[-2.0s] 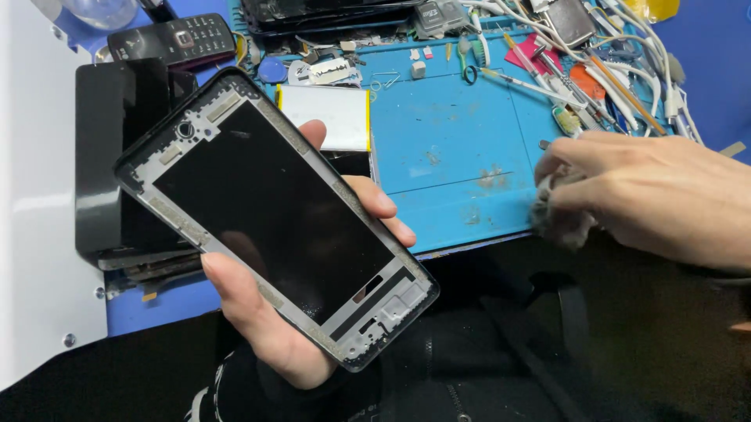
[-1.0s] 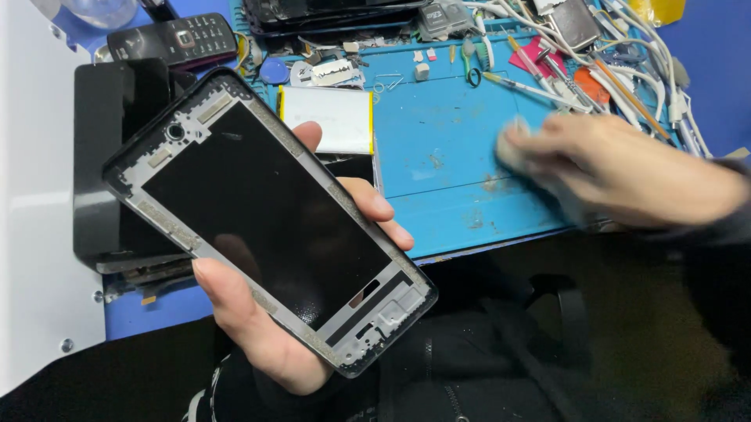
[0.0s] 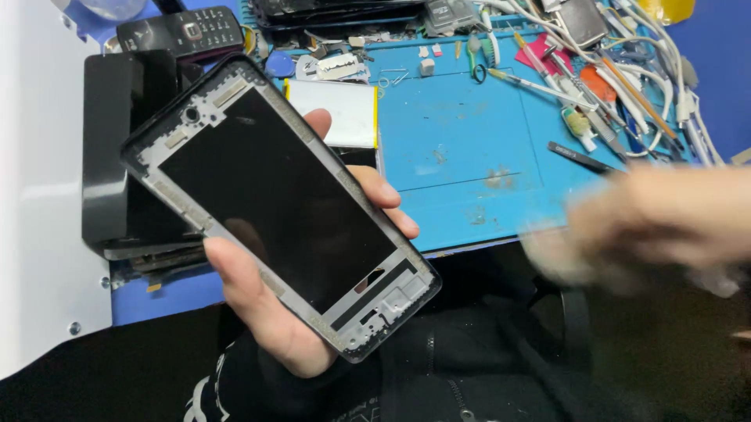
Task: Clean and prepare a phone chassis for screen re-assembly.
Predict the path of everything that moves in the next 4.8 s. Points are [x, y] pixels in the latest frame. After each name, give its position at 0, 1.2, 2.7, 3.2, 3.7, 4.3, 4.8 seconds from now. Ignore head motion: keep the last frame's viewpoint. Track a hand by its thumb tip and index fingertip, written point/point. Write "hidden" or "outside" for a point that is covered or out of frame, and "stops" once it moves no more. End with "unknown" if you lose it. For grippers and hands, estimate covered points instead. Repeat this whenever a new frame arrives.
black and silver phone chassis: [280, 207] [293, 196] [378, 178] [411, 183] [426, 188] [410, 183] [419, 200]
gray cleaning cloth: [569, 254] [536, 209] [535, 214] [574, 175] [628, 120] stops
left hand: [190, 249]/[314, 140] [182, 231]/[332, 122] [357, 231]/[396, 123] [402, 245]/[422, 128] [433, 267]/[427, 121] [409, 233]/[406, 128] [430, 243]/[411, 156]
right hand: [565, 264]/[498, 248] [590, 235]/[505, 201] [596, 249]/[546, 233] unknown

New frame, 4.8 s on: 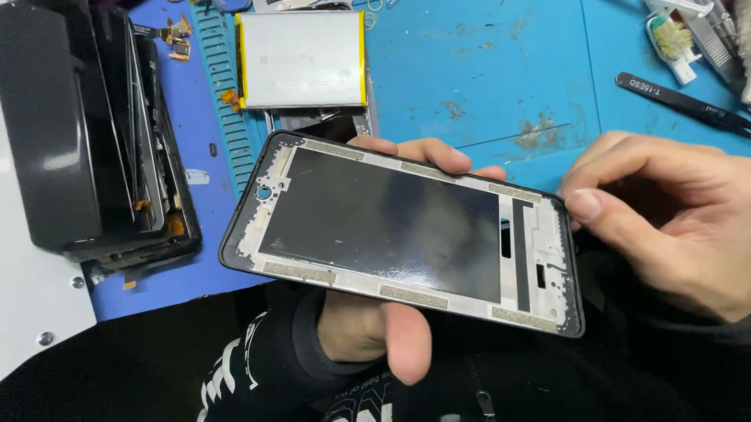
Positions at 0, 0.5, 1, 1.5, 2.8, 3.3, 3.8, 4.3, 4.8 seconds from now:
black and silver phone chassis: [401, 232] [411, 221] [403, 223] [400, 226] [416, 228] [411, 227] [399, 220] [374, 237] [397, 238]
left hand: [399, 356]/[401, 137] [455, 349]/[422, 152] [433, 353]/[412, 152] [434, 360]/[412, 149] [443, 352]/[419, 146] [439, 349]/[410, 144] [436, 341]/[407, 143] [348, 359]/[376, 141] [404, 368]/[406, 147]
right hand: [575, 193]/[568, 201] [528, 211]/[523, 188] [534, 220]/[523, 190] [535, 212]/[530, 187] [533, 200]/[529, 179] [534, 193]/[528, 176] [535, 194]/[529, 175] [661, 139]/[633, 161] [613, 159]/[594, 149]

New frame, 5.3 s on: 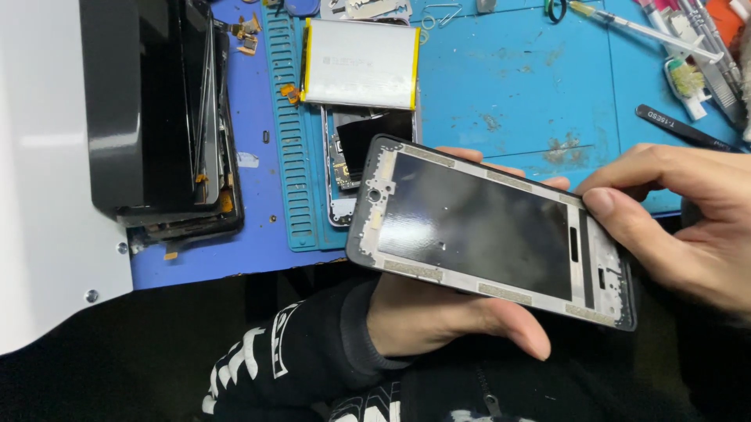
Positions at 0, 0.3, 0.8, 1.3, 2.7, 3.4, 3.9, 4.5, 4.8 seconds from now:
black and silver phone chassis: [493, 233] [509, 232] [575, 209] [559, 210] [564, 222] [533, 208] [527, 205] [535, 213] [539, 209]
metal scalpel: hidden hidden hidden hidden [726, 41] outside [734, 260] [730, 268] [733, 271]
left hand: [525, 352]/[484, 178] [534, 355]/[492, 197] [574, 290]/[605, 240] [555, 261]/[590, 233] [559, 273]/[584, 253] [539, 247]/[560, 235] [540, 247]/[573, 232] [544, 252]/[574, 238] [548, 249]/[582, 232]
right hand: [590, 191]/[582, 187] [590, 187]/[581, 179] [688, 161]/[667, 166] outside [733, 99]/outside outside [677, 224]/[703, 221] [675, 246]/[705, 239] [695, 234]/[712, 230]

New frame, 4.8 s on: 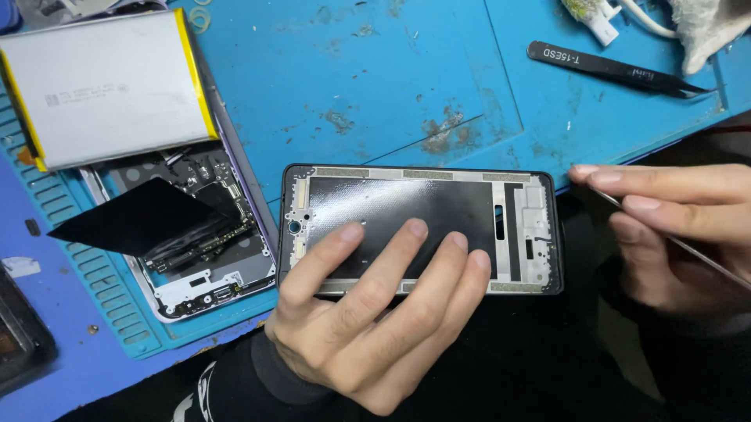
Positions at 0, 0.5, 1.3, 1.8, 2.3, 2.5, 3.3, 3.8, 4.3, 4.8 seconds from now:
black and silver phone chassis: [422, 230] [415, 226] [412, 231] [407, 232] [407, 231] [407, 233] [385, 241] [388, 237] [381, 242] [380, 246]
metal scalpel: [669, 237] [653, 257] [636, 246] [624, 239] [618, 232] [619, 236] [538, 230] [531, 227] [438, 229] [415, 227]
left hand: [439, 282]/[475, 254] [445, 280]/[472, 251] [438, 279]/[465, 253] [435, 282]/[461, 255] [433, 285]/[461, 253] [432, 288]/[459, 256] [414, 303]/[434, 262] [410, 300]/[419, 263] [410, 315]/[411, 278] [406, 316]/[407, 281]
right hand: [626, 196]/[644, 190] [626, 216]/[586, 192] [595, 231]/[589, 205] [599, 233]/[574, 218] [591, 223]/[561, 210] [583, 227]/[556, 213] [496, 229]/[469, 206] [503, 229]/[461, 199] [394, 209]/[362, 196] [376, 220]/[342, 198]

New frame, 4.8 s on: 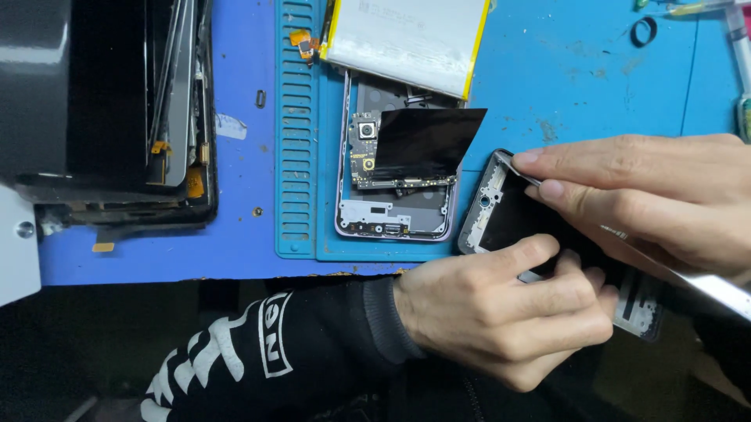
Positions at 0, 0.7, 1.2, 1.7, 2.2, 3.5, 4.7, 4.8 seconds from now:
black and silver phone chassis: [560, 244] [597, 301] [587, 294] [580, 290] [574, 288] [573, 289] [574, 300] [574, 300]
metal scalpel: [628, 240] [667, 271] [714, 306] [715, 286] [701, 277] [688, 267] [642, 208] [643, 195]
left hand: [568, 318]/[587, 286] [582, 372]/[618, 359] [575, 337]/[593, 313] [559, 331]/[579, 288] [555, 328]/[574, 286] [561, 321]/[577, 286] [549, 330]/[575, 296] [550, 332]/[575, 298]
right hand: [556, 217]/[549, 184] [606, 250]/[590, 213] [648, 245]/[660, 235] [645, 255]/[642, 219] [637, 247]/[629, 218] [634, 252]/[626, 222] [608, 208]/[592, 162] [605, 195]/[591, 167]

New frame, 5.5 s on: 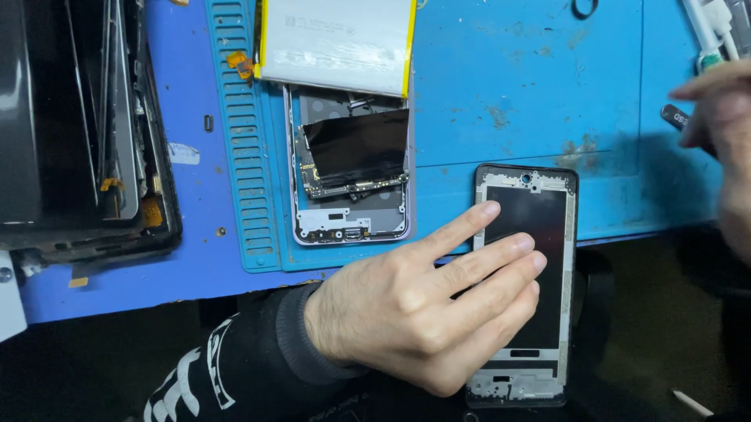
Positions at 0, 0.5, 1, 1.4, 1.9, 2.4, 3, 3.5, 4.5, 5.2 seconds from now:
black and silver phone chassis: [522, 285] [527, 284] [525, 285] [524, 285] [526, 285] [523, 284] [525, 281] [544, 297] [546, 305] [541, 306]
metal scalpel: [612, 176] [619, 175] [588, 176] [654, 142] [577, 187] [585, 192] [644, 185] [682, 181] [635, 277] [623, 258]
left hand: [505, 313]/[523, 282] [506, 313]/[528, 280] [505, 318]/[525, 283] [507, 313]/[524, 282] [506, 316]/[527, 283] [506, 315]/[526, 282] [510, 312]/[528, 277] [528, 326]/[547, 293] [523, 333]/[555, 299] [516, 339]/[545, 301]
right hand: [696, 118]/[684, 123] [616, 164]/[596, 136] [582, 193]/[570, 151] [639, 160]/[618, 136] [578, 183]/[561, 152] [586, 205]/[563, 163] unknown

